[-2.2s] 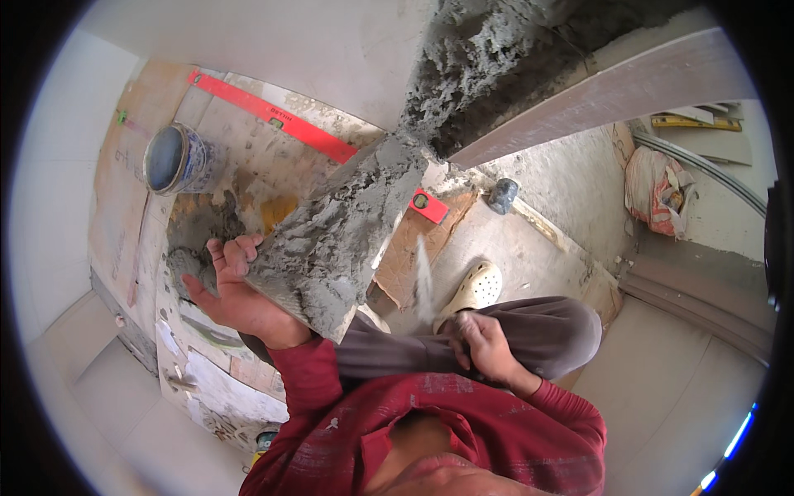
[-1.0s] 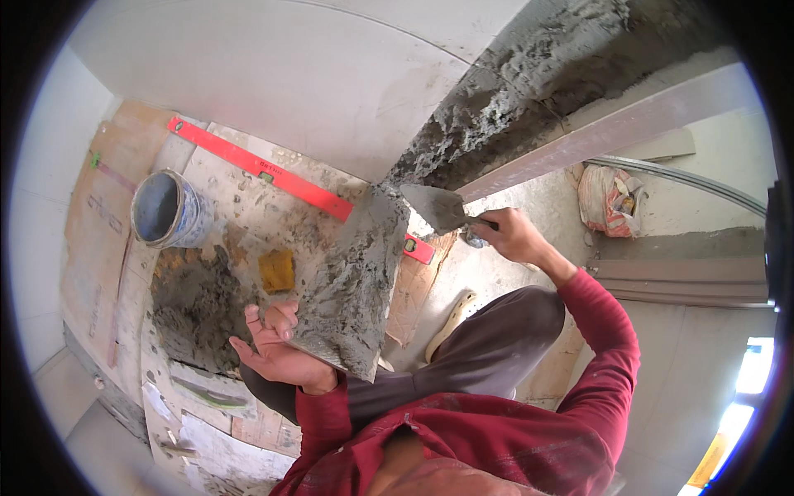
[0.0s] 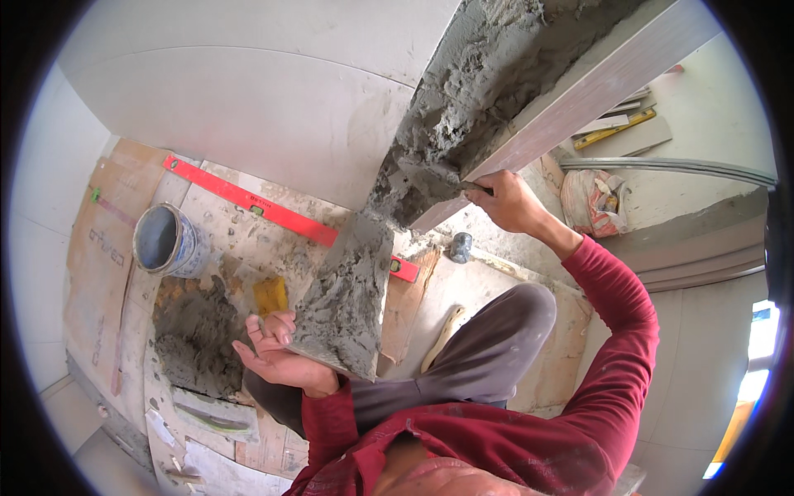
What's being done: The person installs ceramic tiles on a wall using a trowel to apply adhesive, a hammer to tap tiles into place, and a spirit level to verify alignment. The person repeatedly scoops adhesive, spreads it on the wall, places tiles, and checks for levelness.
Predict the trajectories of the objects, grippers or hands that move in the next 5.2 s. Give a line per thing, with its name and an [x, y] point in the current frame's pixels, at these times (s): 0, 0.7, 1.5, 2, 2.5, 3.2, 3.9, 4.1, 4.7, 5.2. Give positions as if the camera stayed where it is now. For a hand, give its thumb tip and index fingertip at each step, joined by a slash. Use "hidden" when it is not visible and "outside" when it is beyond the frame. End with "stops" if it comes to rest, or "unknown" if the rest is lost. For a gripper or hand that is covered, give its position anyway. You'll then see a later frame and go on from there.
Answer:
cut ceramic tile with mortar backing: [347, 298] [345, 301] [331, 314] [325, 344] [354, 263] [341, 297] [342, 293] [339, 290] [347, 290] [352, 281]
pointed trowel with yellow handle: [444, 182] [466, 153] [190, 180] [218, 325] [208, 335] [212, 308] stops
left hand: [233, 345]/[257, 315] [233, 345]/[256, 315] [266, 322]/[278, 299] [267, 329]/[279, 311] [247, 346]/[259, 316] [221, 352]/[244, 323] [227, 330]/[259, 305] [229, 316]/[264, 302] [247, 305]/[277, 295] [247, 278]/[278, 273]
right hand: [472, 193]/[473, 193] [506, 168]/[515, 174] [228, 236]/[215, 223] [232, 320]/[232, 311] [223, 337]/[225, 331] [421, 231]/[411, 226] [377, 249]/[366, 244] [377, 246]/[368, 243] [387, 245]/[377, 247] [392, 240]/[382, 241]

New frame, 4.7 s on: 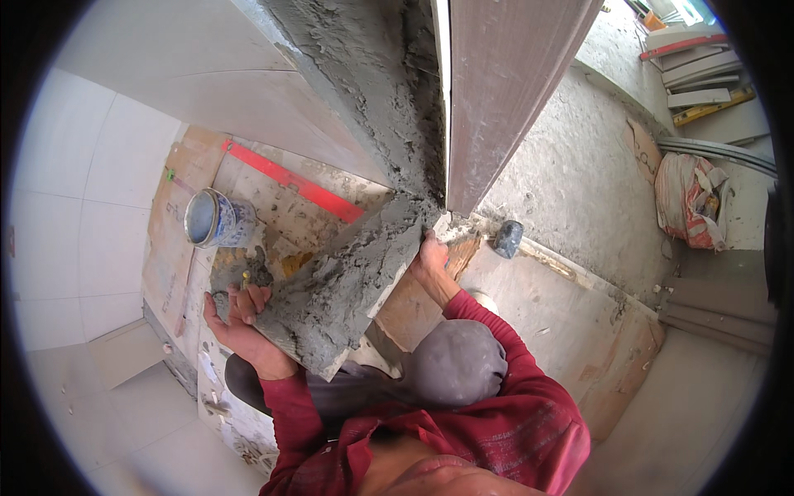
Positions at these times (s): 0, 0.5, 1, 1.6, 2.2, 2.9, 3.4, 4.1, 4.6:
cut ceramic tile with mortar backing: [344, 280] [345, 273] [342, 233] [389, 156] [403, 148] [410, 133] [409, 129] [410, 132] [389, 144]
left hand: [207, 296]/[236, 289] [200, 277]/[230, 272] [199, 198]/[222, 199] [297, 90]/[259, 87] [301, 83]/[259, 77] [377, 113]/[294, 100] [378, 115]/[292, 93] [349, 98]/[298, 66] [372, 124]/[373, 71]
right hand: [425, 228]/[416, 228] [429, 224]/[419, 223] [433, 215]/[422, 209] [441, 215]/[437, 209] [422, 208]/[427, 199] [436, 179]/[440, 162] [433, 174]/[440, 159] [390, 190]/[386, 176] [383, 230]/[397, 229]

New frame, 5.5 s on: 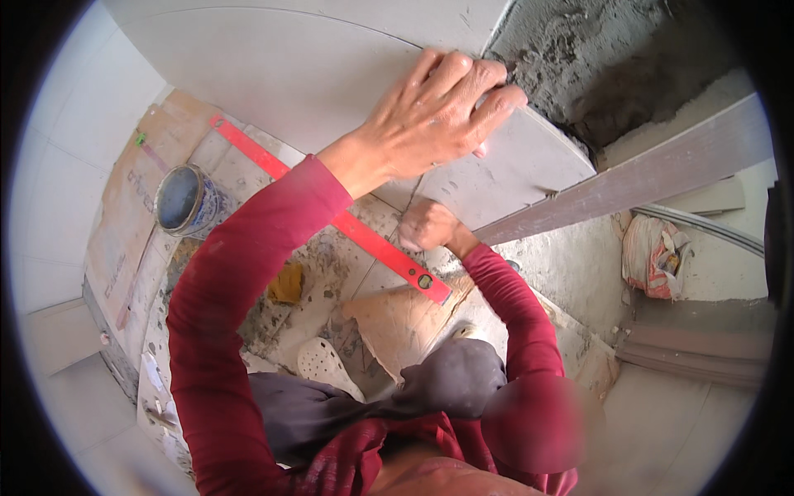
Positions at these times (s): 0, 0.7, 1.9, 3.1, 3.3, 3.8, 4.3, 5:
cut ceramic tile with mortar backing: [496, 174] [503, 172] [493, 177] [520, 178] [520, 169] [512, 176] [504, 173] [506, 165]
rubber mallet with pale handle: [514, 269] [514, 269] [514, 269] [456, 288] [445, 269] [430, 256] [431, 262] [451, 236]
left hand: [475, 135]/[507, 101] [473, 135]/[508, 96] [459, 129]/[502, 86] [476, 172]/[532, 107] [476, 170]/[530, 107] [479, 169]/[536, 115] [462, 124]/[513, 98] [456, 117]/[493, 85]
right hand: [402, 233]/[410, 232] [405, 226]/[415, 223] [396, 250]/[407, 254] [455, 298]/[469, 292] [442, 276]/[458, 273] [428, 266]/[445, 260] [427, 271]/[444, 267] [442, 248]/[463, 250]

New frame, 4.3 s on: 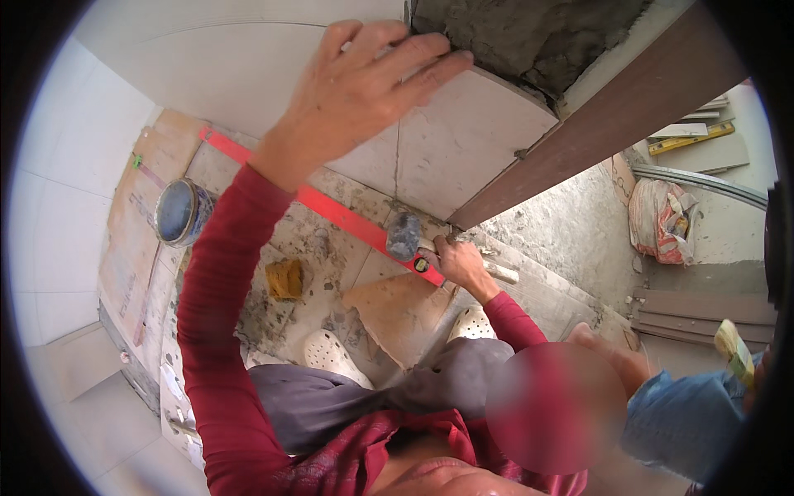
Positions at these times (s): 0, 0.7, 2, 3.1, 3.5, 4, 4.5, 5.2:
rubber mallet with pale handle: [422, 243] [436, 216] [485, 268] [529, 238] stops
red spirit level: [310, 198] [310, 198] [310, 198] [324, 195] [332, 161] [322, 156] [316, 158] [306, 189]
left hand: [417, 98]/[459, 61] [411, 91]/[438, 52] [389, 128]/[351, 91] [303, 190]/[306, 201] [279, 134]/[288, 136] [266, 126]/[274, 125] [265, 125]/[274, 125] [286, 173]/[297, 180]
right hand: [422, 253]/[440, 249] [433, 228]/[454, 229] [466, 270]/[482, 273] [437, 273]/[440, 246] [485, 254]/[502, 213] [498, 246]/[520, 209] [492, 245]/[522, 205] [441, 278]/[458, 254]

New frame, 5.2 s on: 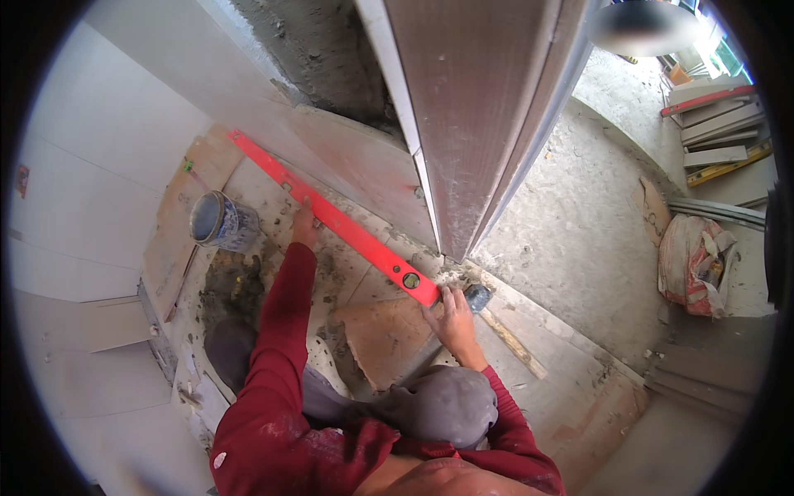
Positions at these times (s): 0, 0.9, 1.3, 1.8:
rubber mallet with pale handle: [489, 314] [486, 315] [431, 282] [417, 284]
left hand: [305, 194]/[316, 201] [397, 250]/[379, 226] [413, 234]/[392, 223] [413, 233]/[393, 224]
right hand: [422, 307]/[442, 285] [489, 323]/[499, 322] [440, 290]/[453, 283] [427, 289]/[440, 280]

